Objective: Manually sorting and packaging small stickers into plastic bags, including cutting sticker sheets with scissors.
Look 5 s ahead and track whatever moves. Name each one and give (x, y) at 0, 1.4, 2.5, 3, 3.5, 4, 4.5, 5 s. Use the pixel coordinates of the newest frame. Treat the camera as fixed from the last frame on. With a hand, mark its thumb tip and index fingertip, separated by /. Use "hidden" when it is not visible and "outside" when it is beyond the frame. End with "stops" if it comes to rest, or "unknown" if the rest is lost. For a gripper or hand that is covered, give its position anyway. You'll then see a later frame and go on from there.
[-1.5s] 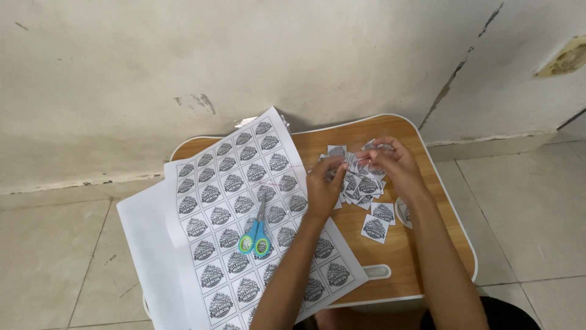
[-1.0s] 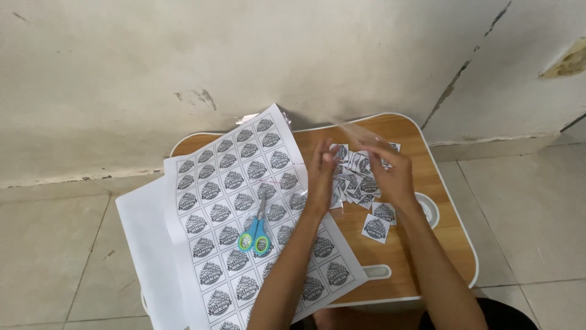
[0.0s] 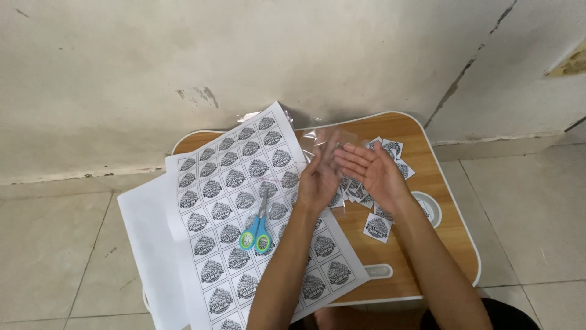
clear plastic bag: (328, 148) (339, 154) (335, 158) stops
left hand: (317, 146)/(325, 130) (348, 160)/(357, 150) (316, 152)/(315, 133) (316, 150)/(313, 132) stops
right hand: (379, 138)/(345, 144) (392, 139)/(346, 136) (414, 134)/(390, 133) unknown

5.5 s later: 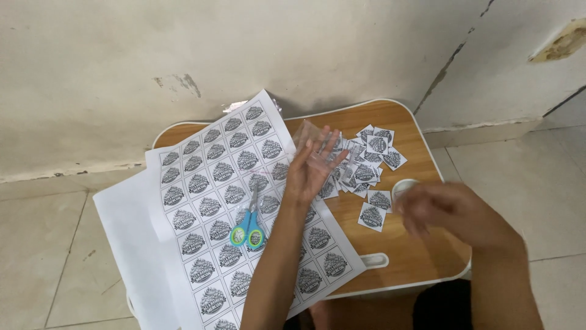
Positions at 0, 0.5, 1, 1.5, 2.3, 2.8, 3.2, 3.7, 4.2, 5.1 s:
clear plastic bag: (323, 147) (324, 146) (322, 148) (322, 149) (324, 150) (326, 151) (324, 149) (324, 148) (331, 148) (347, 144)
square logo sticker: (376, 144) (375, 145) (374, 147) (374, 148) (365, 144) (360, 146) (349, 148) (336, 143) (349, 142) (362, 137)
left hand: (312, 143)/(306, 119) (312, 139)/(307, 124) (312, 140)/(307, 127) (314, 143)/(308, 128) (310, 141)/(303, 129) (310, 141)/(304, 128) (310, 142)/(305, 125) (314, 143)/(309, 123) (336, 150)/(329, 125) (326, 145)/(329, 144)
right hand: (423, 215)/(405, 213) (385, 152)/(361, 135) (380, 149)/(379, 139) (370, 150)/(376, 142) (373, 148)/(382, 130) (368, 149)/(374, 145) (363, 152)/(363, 147) (354, 155)/(348, 149) (360, 152)/(361, 146) (376, 142)/(369, 143)

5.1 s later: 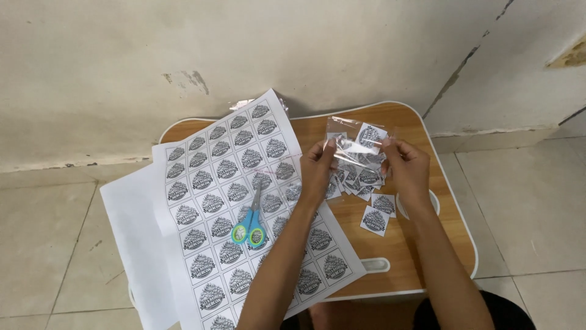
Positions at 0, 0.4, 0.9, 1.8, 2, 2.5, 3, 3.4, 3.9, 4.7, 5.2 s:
square logo sticker: (371, 137) (372, 138) (371, 136) (365, 139) (362, 141) (357, 142) (359, 143) (352, 142) (348, 142) (343, 143) (341, 143)
right hand: (385, 142)/(378, 143) (399, 136)/(380, 145) (387, 149)/(387, 138) (393, 144)/(389, 134) (391, 146)/(384, 139) (400, 140)/(384, 135) (410, 137)/(387, 139) (406, 138)/(383, 140) (405, 138)/(385, 145) (402, 137)/(384, 148) (400, 137)/(382, 151)

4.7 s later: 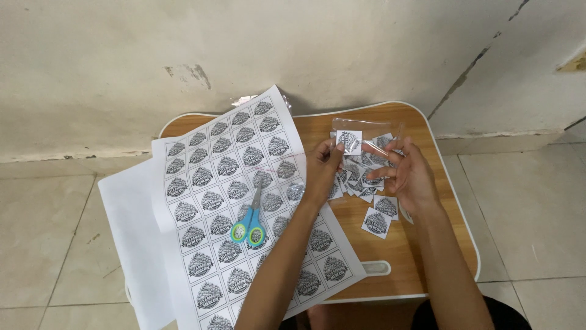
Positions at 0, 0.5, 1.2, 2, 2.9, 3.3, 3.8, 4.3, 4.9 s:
clear plastic bag: (366, 141) (366, 141) (365, 141) (363, 119) (383, 127) (389, 127) (399, 127) stops
clear plastic bag: (290, 187) (290, 187) (290, 187) (290, 187) (290, 187) (290, 187) (290, 187) (290, 187) (300, 193)
square logo sticker: (349, 142) (346, 142) (344, 143) (342, 134) (365, 139) (372, 139) (382, 135) stops
blue and green scissors: (251, 218) (251, 218) (251, 218) (251, 218) (251, 218) (251, 218) (251, 218) (251, 218) (238, 234)
left hand: (342, 145)/(343, 141) (342, 145)/(344, 143) (343, 145)/(344, 143) (340, 142)/(340, 142) (353, 151)/(353, 137) (331, 144)/(337, 127) (327, 138)/(332, 125) (262, 179)/(246, 178) (275, 193)/(267, 186)
right hand: (410, 138)/(390, 148) (408, 137)/(389, 151) (402, 138)/(383, 151) (381, 145)/(371, 148) (392, 147)/(392, 142) (398, 146)/(398, 141) (406, 145)/(408, 142) (410, 145)/(412, 144) (407, 145)/(408, 139)

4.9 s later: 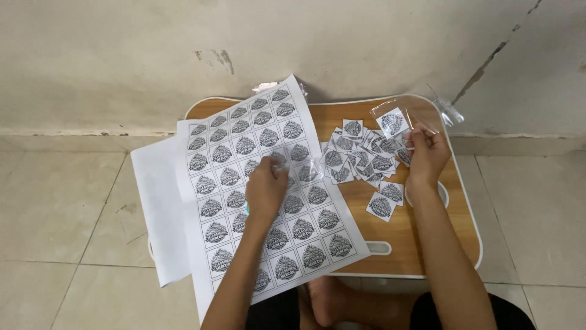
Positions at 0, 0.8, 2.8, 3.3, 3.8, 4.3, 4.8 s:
clear plastic bag: (412, 115) (412, 115) (409, 118) (366, 119) (281, 104) (281, 107) (287, 106)
clear plastic bag: (309, 171) (349, 191) stops
square logo sticker: (392, 123) (392, 123) (390, 125) (350, 122) (293, 114) (291, 118) (289, 117)
blue and green scissors: (249, 207) (311, 220) stops
printed sticker sheet: (263, 191) (261, 193) (118, 141) (204, 202) (199, 201) (200, 200) (202, 193)
left hand: (286, 171)/(278, 165) (185, 178)/(177, 188) (37, 168)/(40, 166) (138, 177)/(131, 174) (127, 181)/(116, 179) (128, 170)/(110, 165) (119, 152)/(112, 161)
right hand: (416, 132)/(418, 126) (416, 131)/(418, 126) (412, 133)/(411, 128) (375, 117)/(373, 113) (304, 101)/(304, 90) (298, 95)/(305, 85) (344, 88)/(338, 91)

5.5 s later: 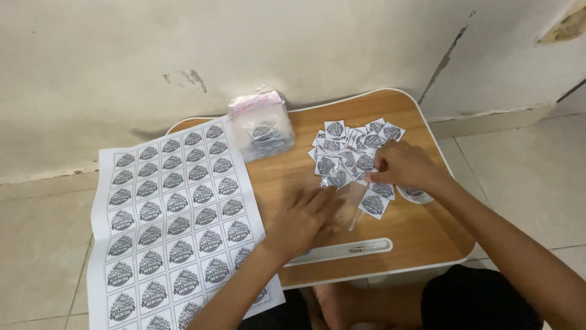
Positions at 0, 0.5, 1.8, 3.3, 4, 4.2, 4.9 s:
clear plastic bag: (343, 194) (341, 189) (341, 147) (336, 146) stops
left hand: (330, 227)/(336, 201) (337, 219)/(334, 198) (320, 130)/(312, 132) (325, 139)/(324, 137) stops
right hand: (367, 179)/(382, 172) (363, 180)/(372, 175) (374, 118)/(375, 107) (355, 124)/(351, 120) (352, 133)/(348, 131) stops

